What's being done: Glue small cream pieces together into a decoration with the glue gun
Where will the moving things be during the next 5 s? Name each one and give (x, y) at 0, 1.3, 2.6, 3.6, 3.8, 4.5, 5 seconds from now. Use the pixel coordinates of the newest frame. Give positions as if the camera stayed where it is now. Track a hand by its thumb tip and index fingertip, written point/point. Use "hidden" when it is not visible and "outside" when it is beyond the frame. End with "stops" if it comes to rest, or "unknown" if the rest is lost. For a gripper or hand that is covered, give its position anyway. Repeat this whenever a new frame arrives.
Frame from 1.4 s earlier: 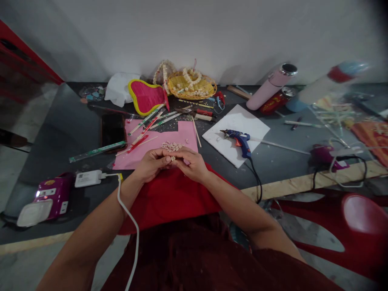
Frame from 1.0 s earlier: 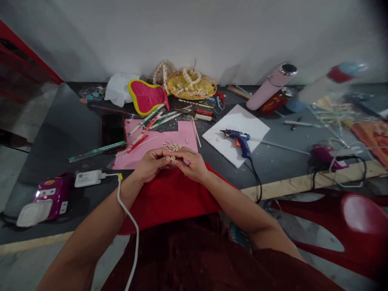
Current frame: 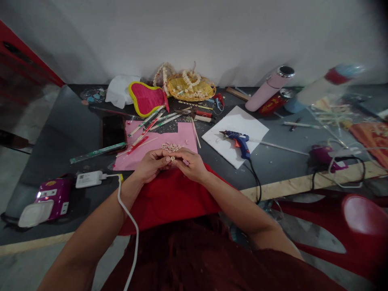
small cream cluster of glued pieces: (173, 158) (173, 159) (173, 159) (173, 159) (185, 148) (177, 154) (198, 126)
left hand: (172, 159)/(173, 158) (172, 160)/(174, 157) (172, 159)/(174, 157) (172, 159)/(173, 160) (170, 157)/(172, 157) (176, 154)/(177, 155) (142, 142)/(143, 148)
right hand: (173, 161)/(167, 155) (174, 161)/(167, 155) (175, 161)/(168, 155) (173, 162)/(169, 156) (183, 151)/(181, 146) (180, 154)/(172, 150) (200, 129)/(197, 131)

